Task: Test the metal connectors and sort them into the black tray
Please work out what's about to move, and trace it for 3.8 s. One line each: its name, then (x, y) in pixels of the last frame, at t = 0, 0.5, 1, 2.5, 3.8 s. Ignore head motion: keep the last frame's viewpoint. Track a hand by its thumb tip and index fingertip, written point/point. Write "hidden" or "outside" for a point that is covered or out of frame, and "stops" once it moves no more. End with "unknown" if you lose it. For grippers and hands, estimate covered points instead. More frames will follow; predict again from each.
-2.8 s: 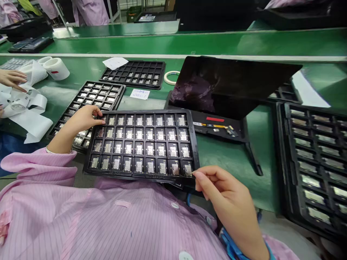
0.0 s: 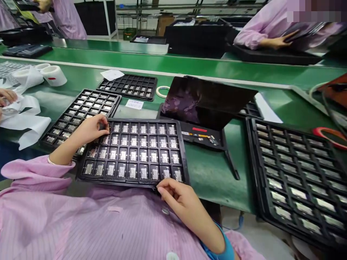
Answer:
small metal connector: (101, 126) (100, 119) (154, 182) (164, 189) (160, 186)
small metal connector: (107, 128) (104, 122) (157, 182) (171, 192) (166, 191)
left hand: (110, 132)/(106, 126) (106, 128)/(99, 120) (162, 193)/(160, 178) (164, 198)/(169, 177) (164, 189)/(168, 179)
right hand: (158, 187)/(158, 194) (159, 187)/(158, 194) (162, 183)/(167, 187) (173, 189)/(182, 194) (173, 188)/(178, 196)

